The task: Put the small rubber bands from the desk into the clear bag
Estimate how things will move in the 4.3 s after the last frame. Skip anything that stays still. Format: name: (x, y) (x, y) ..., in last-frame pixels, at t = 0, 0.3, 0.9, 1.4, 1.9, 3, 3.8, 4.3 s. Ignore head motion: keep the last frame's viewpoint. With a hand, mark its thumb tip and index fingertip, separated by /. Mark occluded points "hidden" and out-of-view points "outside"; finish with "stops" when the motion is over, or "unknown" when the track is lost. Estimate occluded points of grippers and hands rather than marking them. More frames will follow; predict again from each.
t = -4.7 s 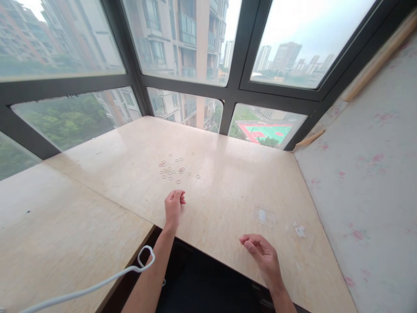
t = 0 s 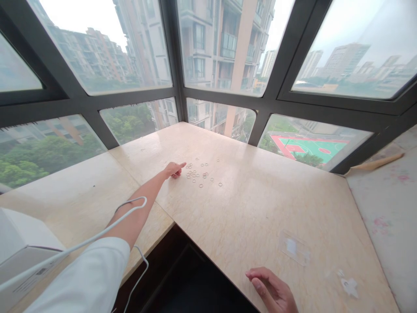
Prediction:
small rubber band: hidden hidden (187, 173) (194, 170) (259, 194) hidden hidden hidden
small rubber band: (194, 181) (194, 181) (194, 181) (194, 181) (194, 181) (194, 181) (194, 181) (208, 185)
left hand: (188, 166)/(181, 171) (187, 173)/(185, 167) (190, 171)/(189, 171) (197, 170)/(194, 170) (261, 193)/(256, 191) (257, 219)/(255, 218) (218, 268)/(220, 273) (214, 268)/(216, 271)

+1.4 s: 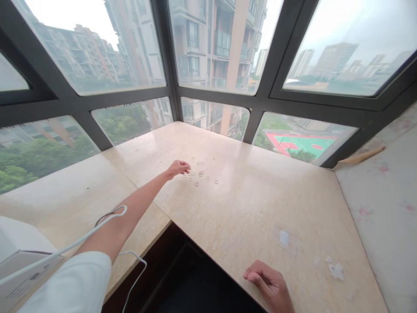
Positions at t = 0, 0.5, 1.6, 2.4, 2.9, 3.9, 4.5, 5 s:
small rubber band: (190, 169) (253, 189) hidden hidden hidden hidden hidden hidden
small rubber band: (190, 180) (190, 180) (190, 180) (190, 180) (204, 184) (245, 194) (286, 226) hidden
left hand: (192, 168)/(190, 169) (254, 189)/(250, 187) (251, 213)/(249, 213) (214, 261)/(216, 266) (211, 262)/(213, 264) (212, 259)/(212, 264) (215, 260)/(214, 264) (215, 260)/(214, 264)
right hand: (249, 272)/(247, 282) (253, 263)/(246, 271) (251, 263)/(246, 270) (220, 212)/(222, 209) (190, 182)/(189, 181) (246, 197)/(246, 197) (287, 226)/(290, 226) (323, 230)/(317, 239)

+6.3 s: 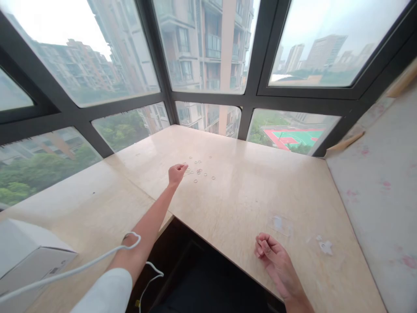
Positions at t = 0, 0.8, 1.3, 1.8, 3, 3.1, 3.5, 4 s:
small rubber band: hidden (182, 176) (190, 175) (239, 184) hidden hidden hidden hidden
left hand: (187, 166)/(185, 169) (185, 175)/(184, 172) (192, 171)/(190, 175) (242, 180)/(237, 182) (250, 198)/(250, 200) (246, 197)/(246, 199) (241, 197)/(242, 198) (235, 203)/(237, 205)
right hand: (263, 240)/(259, 239) (259, 244)/(256, 238) (258, 245)/(254, 237) (258, 246)/(256, 237) (257, 239)/(254, 234) (257, 239)/(254, 234) (259, 239)/(257, 230) (257, 238)/(256, 230)

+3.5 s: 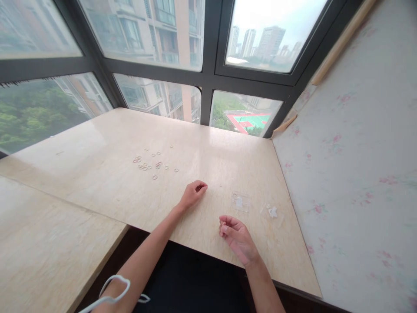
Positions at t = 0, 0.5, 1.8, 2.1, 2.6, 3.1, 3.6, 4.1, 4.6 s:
small rubber band: hidden hidden hidden hidden (140, 170) (138, 175) (174, 174) (231, 177) (240, 192)
left hand: (206, 187)/(207, 189) (200, 196)/(202, 197) (174, 241)/(178, 242) (173, 238)/(179, 238) (175, 233)/(180, 233) (175, 234)/(180, 234) (174, 232)/(179, 234) (178, 231)/(182, 234) (180, 231)/(183, 233)
right hand: (223, 228)/(221, 218) (222, 226)/(220, 218) (154, 180)/(152, 176) (146, 173)/(141, 171) (142, 172)/(141, 171) (140, 178)/(141, 178) (174, 173)/(177, 175) (233, 179)/(235, 180) (240, 194)/(242, 194)

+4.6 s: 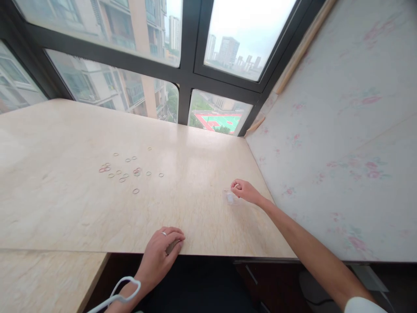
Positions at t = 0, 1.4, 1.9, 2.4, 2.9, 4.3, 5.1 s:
small rubber band: (122, 180) hidden (123, 179) (156, 176) (232, 184) hidden hidden
left hand: (181, 241)/(185, 243) (122, 181)/(121, 178) (118, 185)/(124, 181) (154, 181)/(156, 176) (230, 186)/(233, 184) (188, 257)/(197, 253) (198, 260)/(199, 256)
right hand: (232, 190)/(233, 190) (222, 219)/(218, 222) (222, 220)/(219, 224) (223, 220)/(219, 224) (225, 222)/(219, 222) (217, 221)/(213, 222) (119, 169)/(106, 163)

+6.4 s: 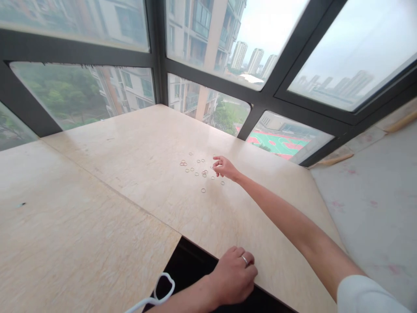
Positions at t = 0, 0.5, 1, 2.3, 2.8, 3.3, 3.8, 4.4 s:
small rubber band: (214, 167) (283, 201) (312, 223) hidden hidden hidden hidden hidden
small rubber band: (203, 190) (203, 190) (203, 190) (203, 190) (203, 190) (202, 187) (202, 189) (229, 189)
left hand: (251, 283)/(250, 277) (258, 275)/(259, 278) (260, 275)/(262, 280) (254, 242)/(255, 244) (207, 200)/(208, 195) (205, 193)/(205, 185) (203, 190)/(205, 193) (237, 189)/(230, 192)
right hand: (213, 169)/(212, 160) (286, 205)/(280, 194) (313, 226)/(308, 215) (295, 258)/(286, 251) (294, 264)/(285, 256) (290, 267)/(282, 261) stops

